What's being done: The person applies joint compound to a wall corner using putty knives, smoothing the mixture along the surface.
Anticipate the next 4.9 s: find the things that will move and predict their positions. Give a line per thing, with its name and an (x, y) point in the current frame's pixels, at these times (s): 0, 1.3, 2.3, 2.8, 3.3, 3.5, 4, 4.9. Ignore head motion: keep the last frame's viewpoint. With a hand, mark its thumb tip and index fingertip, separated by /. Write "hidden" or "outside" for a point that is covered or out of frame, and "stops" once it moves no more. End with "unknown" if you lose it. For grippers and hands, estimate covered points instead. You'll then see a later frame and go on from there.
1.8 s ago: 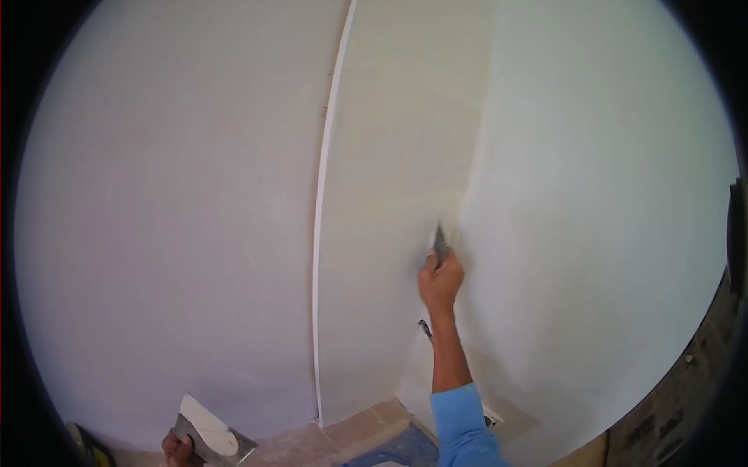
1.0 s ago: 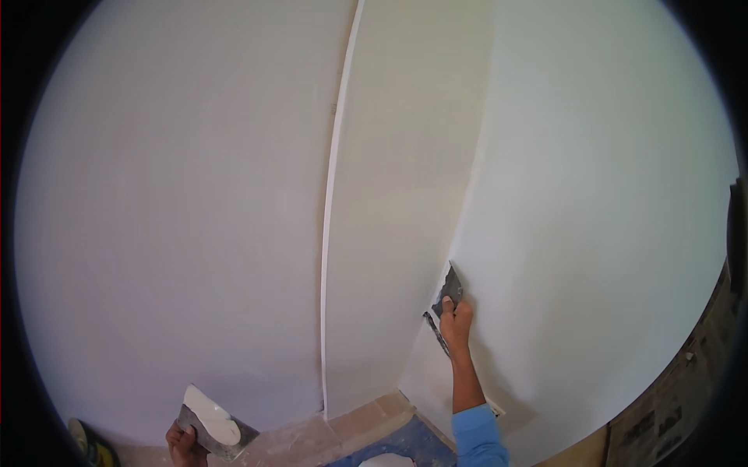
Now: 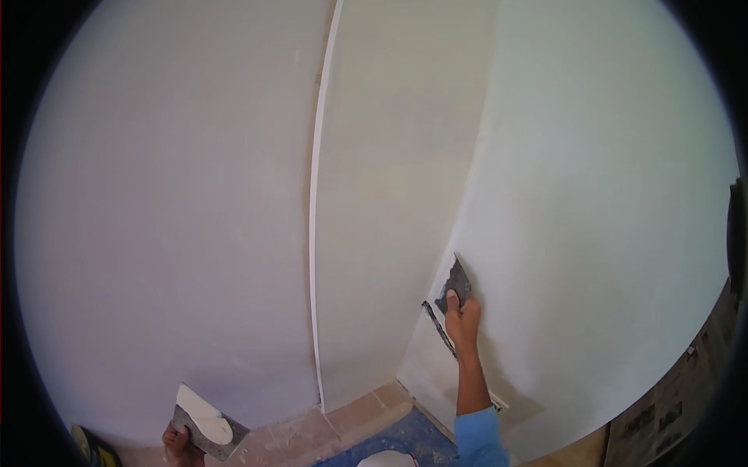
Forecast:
flat steel putty blade: (208, 424) (245, 463) (208, 448) (216, 453) (210, 457) (214, 453) (256, 448) outside
flat steel putty blade: (453, 285) (294, 444) (486, 332) outside (509, 278) (564, 81) (518, 100) (519, 78)
left hand: (183, 431)/(186, 419) (209, 451)/(221, 437) (177, 438)/(188, 434) (191, 452)/(202, 440) (179, 452)/(192, 437) (183, 446)/(193, 435) (227, 448)/(236, 438) outside
right hand: (451, 294)/(450, 304) outside/(279, 437) (488, 335)/(489, 318) (354, 466)/(332, 452) (527, 294)/(520, 267) (577, 83)/(561, 87) (519, 92)/(516, 89) (515, 52)/(506, 73)

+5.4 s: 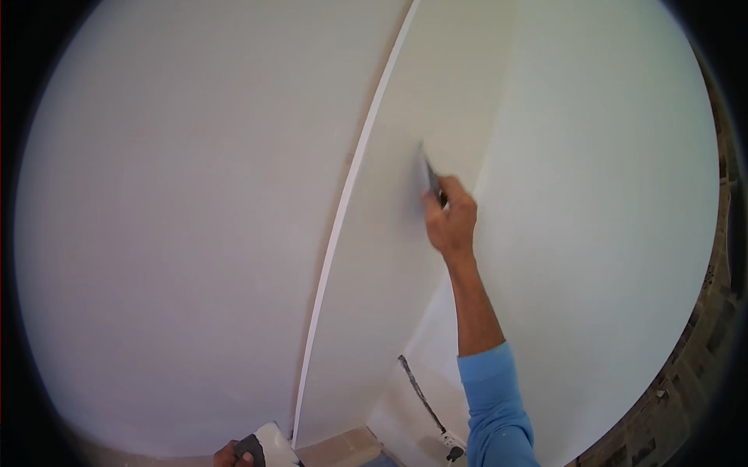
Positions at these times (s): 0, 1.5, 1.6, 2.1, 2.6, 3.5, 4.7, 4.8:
flat steel putty blade: (268, 448) (301, 451) (305, 451) (303, 426) (266, 397) (297, 437) (271, 423) (274, 428)
flat steel putty blade: (431, 177) (424, 327) (410, 359) (417, 405) (360, 429) (348, 442) (378, 445) (382, 442)
left hand: (251, 456)/(256, 457) (272, 443)/(281, 435) (273, 443)/(283, 434) (258, 423)/(281, 415) (237, 419)/(235, 387) (259, 430)/(269, 414) (235, 423)/(246, 418) (238, 426)/(249, 420)
right hand: (432, 189)/(434, 183) (435, 334)/(431, 339) (428, 369)/(425, 371) (439, 416)/(427, 410) (382, 431)/(375, 406) (373, 457)/(331, 427) (385, 444)/(366, 436) (389, 440)/(371, 432)

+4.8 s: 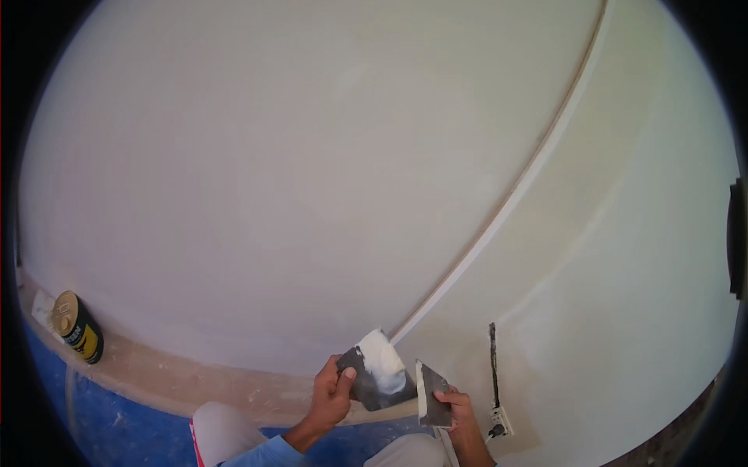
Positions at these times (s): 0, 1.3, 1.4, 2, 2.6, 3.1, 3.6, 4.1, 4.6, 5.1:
flat steel putty blade: (376, 371) (333, 367) (328, 366) (333, 370) (336, 366) (329, 365) (337, 369) (325, 367) stops
flat steel putty blade: (434, 395) (593, 240) (587, 238) (606, 243) (572, 265) (570, 251) (541, 308) (560, 259) (543, 289) (550, 246)
left hand: (351, 367)/(356, 362) (305, 352)/(317, 344) (302, 354)/(313, 344) (304, 356)/(315, 353) (306, 355)/(312, 357) (304, 356)/(310, 353) (313, 356)/(316, 352) (302, 356)/(307, 349) stops
right hand: (440, 394)/(428, 386) (599, 234)/(596, 239) (592, 234)/(590, 236) (607, 243)/(605, 243) (572, 263)/(572, 261) (570, 247)/(568, 250) (542, 303)/(540, 302) (561, 258)/(562, 256) (537, 291)/(539, 286) (546, 257)/(546, 256)

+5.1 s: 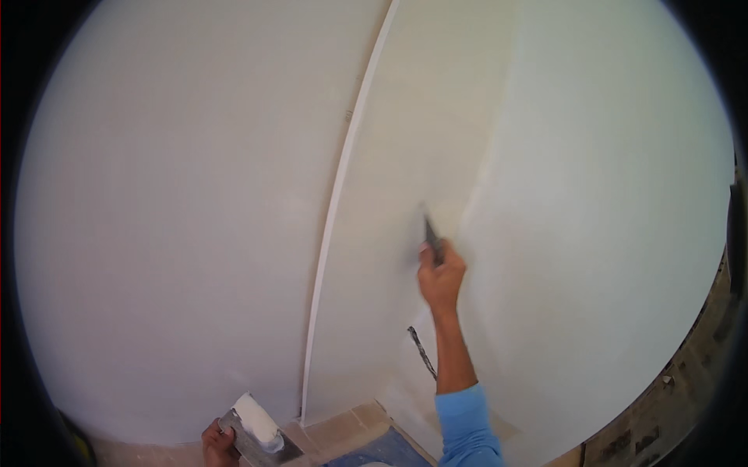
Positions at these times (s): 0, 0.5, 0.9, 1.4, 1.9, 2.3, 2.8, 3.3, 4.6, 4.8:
flat steel putty blade: (257, 432) (257, 432) (259, 433) (256, 431) (262, 412) (273, 430) (284, 436) (258, 424) (270, 420) (284, 427)
flat steel putty blade: (431, 236) (450, 261) (406, 295) (403, 301) (313, 430) (316, 422) (304, 426) (312, 412) (342, 437) (364, 421)
left hand: (233, 428)/(234, 425) (233, 427)/(233, 428) (230, 429)/(236, 422) (232, 433)/(238, 420) (251, 431)/(247, 407) (256, 452)/(267, 429) (257, 430)/(264, 418) (240, 425)/(239, 420) (250, 425)/(252, 415) (265, 433)/(268, 425)
right hand: (431, 249)/(431, 248) (442, 269)/(447, 264) (404, 298)/(408, 292) (408, 306)/(408, 307) (325, 431)/(324, 415) (328, 422)/(324, 405) (327, 450)/(300, 427) (326, 439)/(297, 413) (318, 463)/(293, 444) (306, 459)/(284, 441)

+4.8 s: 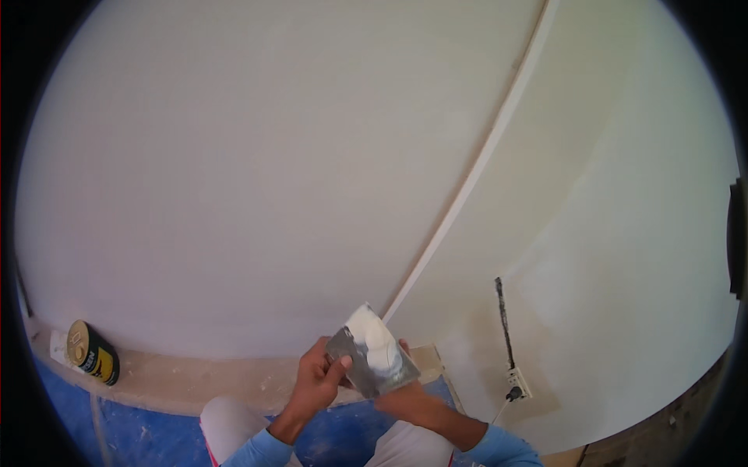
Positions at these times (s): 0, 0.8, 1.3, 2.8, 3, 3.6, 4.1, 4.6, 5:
flat steel putty blade: (372, 353) (261, 324) (220, 325) (244, 325) (247, 323) (258, 332) (261, 336) (272, 342) (268, 344)
flat steel putty blade: (440, 352) (527, 288) (478, 315) (488, 295) (476, 297) (481, 301) (477, 311) (442, 319) (476, 312)
left hand: (352, 359)/(352, 349) (242, 335)/(240, 315) (207, 335)/(204, 310) (224, 331)/(224, 312) (227, 326)/(228, 311) (238, 337)/(237, 317) (242, 339)/(240, 318) (256, 344)/(253, 324) (250, 347)/(249, 326)
right hand: (372, 386)/(355, 366) (530, 293)/(527, 289) (477, 323)/(479, 317) (482, 300)/(489, 295) (469, 303)/(478, 296) (474, 304)/(480, 298) (469, 319)/(474, 312) (440, 325)/(450, 315) (468, 318)/(471, 313)

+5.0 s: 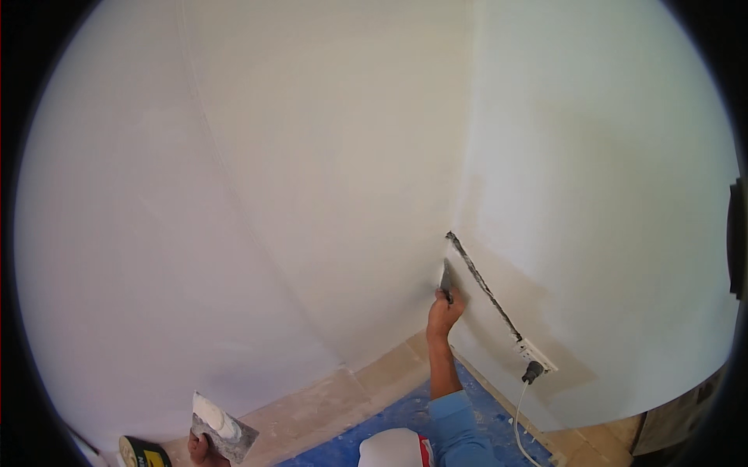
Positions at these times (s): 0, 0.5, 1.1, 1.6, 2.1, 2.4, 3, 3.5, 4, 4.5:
flat steel putty blade: (222, 428) (228, 432) (233, 434) (230, 437) (237, 431) (239, 433) (233, 439) (237, 444) (243, 441) (240, 450)
flat steel putty blade: (445, 281) (433, 311) (406, 324) (426, 316) (414, 351) (460, 313) (467, 324) (474, 312) (315, 385) (302, 424)
left hand: (204, 439)/(201, 418) (208, 442)/(204, 420) (214, 444)/(208, 421) (209, 445)/(208, 424) (217, 442)/(216, 420) (212, 441)/(213, 422) (208, 444)/(212, 430) (210, 448)/(214, 434) (217, 443)/(222, 427) (214, 450)/(222, 434)
right hand: (438, 293)/(439, 285) (431, 317)/(434, 309) (407, 327)/(411, 317) (422, 318)/(425, 315) (427, 351)/(426, 332) (462, 321)/(477, 271) (462, 316)/(475, 259) (465, 297)/(471, 251) (333, 402)/(335, 385) (321, 429)/(299, 404)

